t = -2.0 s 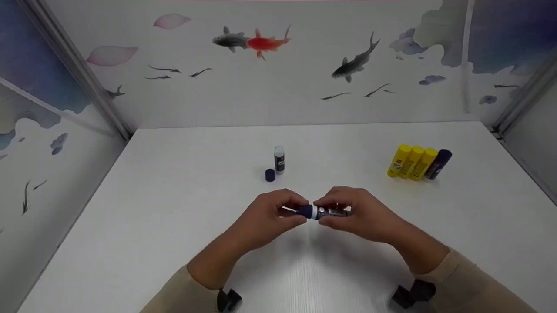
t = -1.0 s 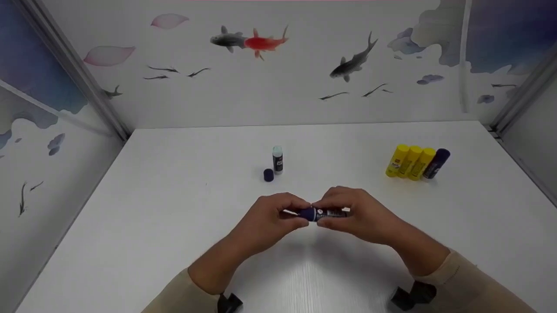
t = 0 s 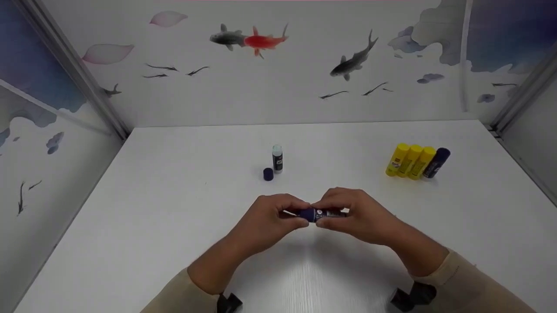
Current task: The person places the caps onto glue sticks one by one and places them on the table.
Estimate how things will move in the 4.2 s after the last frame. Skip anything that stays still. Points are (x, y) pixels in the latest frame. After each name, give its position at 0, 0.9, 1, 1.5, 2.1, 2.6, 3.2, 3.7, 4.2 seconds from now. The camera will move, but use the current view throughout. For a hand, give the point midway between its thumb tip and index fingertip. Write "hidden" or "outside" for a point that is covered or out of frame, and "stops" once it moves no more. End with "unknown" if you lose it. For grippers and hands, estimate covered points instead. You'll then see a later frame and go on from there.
dark blue glue stick: (329, 215) (332, 216) (334, 216) (347, 208) (372, 188) (408, 171) (447, 162) (474, 158) (474, 161)
dark blue glue stick cap: (308, 215) (312, 215) (314, 215) (329, 205) (361, 182) (400, 157) (447, 144) (476, 139) (480, 144)
left hand: (315, 216) (320, 217) (319, 217) (312, 198) (290, 179) (280, 176) (275, 170) stops
right hand: (317, 218) (323, 220) (323, 220) (341, 211) (371, 190) (406, 168) (445, 156) (472, 151) (473, 155)

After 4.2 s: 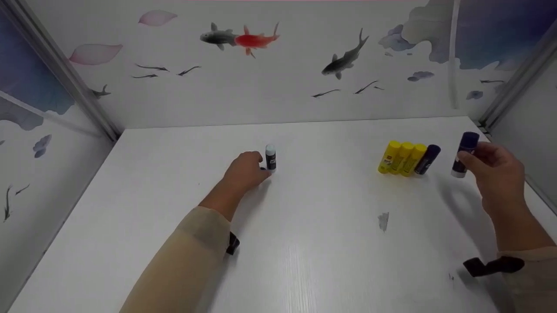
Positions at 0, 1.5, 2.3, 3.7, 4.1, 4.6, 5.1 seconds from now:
dark blue glue stick: (464, 156) (442, 160) stops
dark blue glue stick cap: (469, 140) (449, 152) stops
dark blue glue stick cap: (262, 170) (263, 168) (264, 169) (260, 173) (260, 174) (263, 180) (266, 182)
left hand: (270, 168) (268, 173) (266, 173) (266, 176) (269, 177) (271, 181) (275, 184)
right hand: (463, 151) (441, 161) (439, 160) (462, 153) (469, 149) (448, 151) (427, 156)

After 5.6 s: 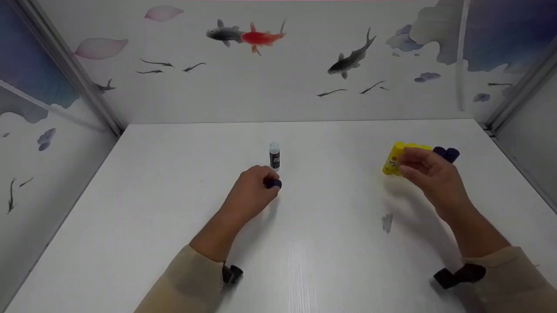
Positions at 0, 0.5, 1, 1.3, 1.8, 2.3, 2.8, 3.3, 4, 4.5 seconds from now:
right hand: (403, 162) (376, 161) (349, 159) (338, 156) (326, 157) (315, 155) (304, 154) (293, 153) (282, 153) (275, 156)

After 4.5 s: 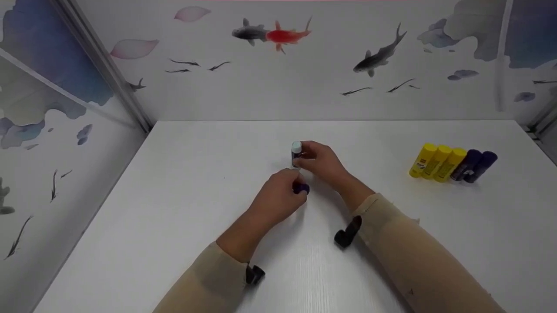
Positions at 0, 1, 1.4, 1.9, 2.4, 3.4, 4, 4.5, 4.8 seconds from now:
dark blue glue stick: (297, 156) (298, 156) (305, 156) (320, 161) (339, 174) (369, 189) (379, 187) (378, 189) (376, 191)
dark blue glue stick cap: (301, 188) (301, 188) (302, 189) (302, 189) (302, 190) (310, 187) (315, 186) (319, 184) (323, 184)
left hand: (309, 191) (309, 190) (309, 190) (310, 192) (310, 191) (318, 190) (323, 189) (327, 187) (331, 188)
right hand: (297, 155) (299, 157) (305, 157) (320, 163) (339, 176) (367, 192) (377, 186) (376, 189) (372, 193)

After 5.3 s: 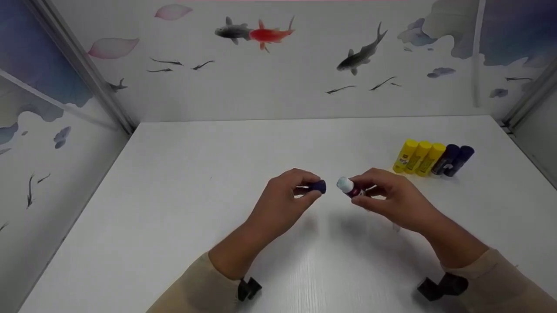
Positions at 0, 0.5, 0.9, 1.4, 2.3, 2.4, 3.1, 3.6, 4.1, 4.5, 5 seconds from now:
dark blue glue stick: (353, 190) (351, 199) (352, 202) (353, 204) (355, 205) (355, 204) (358, 207) stops
dark blue glue stick cap: (318, 186) (325, 192) (328, 196) (330, 200) (332, 203) (332, 202) (335, 205) (336, 206) (337, 207) stops
left hand: (325, 190) (332, 196) (334, 198) (337, 201) (339, 204) (339, 204) (342, 208) (344, 209) stops
right hand: (352, 195) (347, 203) (346, 205) (347, 207) (348, 209) (348, 209) (350, 210) (350, 212) stops

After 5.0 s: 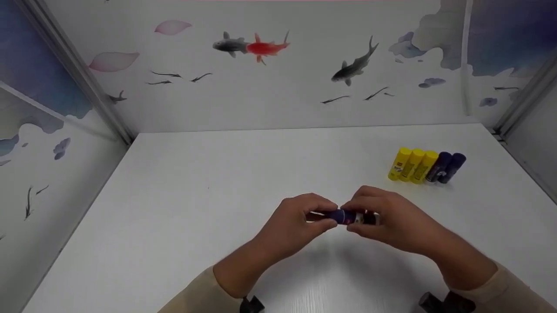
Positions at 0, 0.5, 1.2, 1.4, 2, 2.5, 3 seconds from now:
dark blue glue stick: (356, 217) (365, 214) (406, 191) (429, 182) (480, 166) (480, 169) (467, 170)
dark blue glue stick cap: (337, 216) (345, 212) (394, 185) (421, 171) (485, 150) (489, 155) (476, 160)
left hand: (342, 218) (337, 213) (337, 206) (343, 204) (355, 203) (370, 209) (382, 215)
right hand: (348, 223) (358, 219) (404, 196) (427, 185) (475, 165) (479, 167) (466, 170)

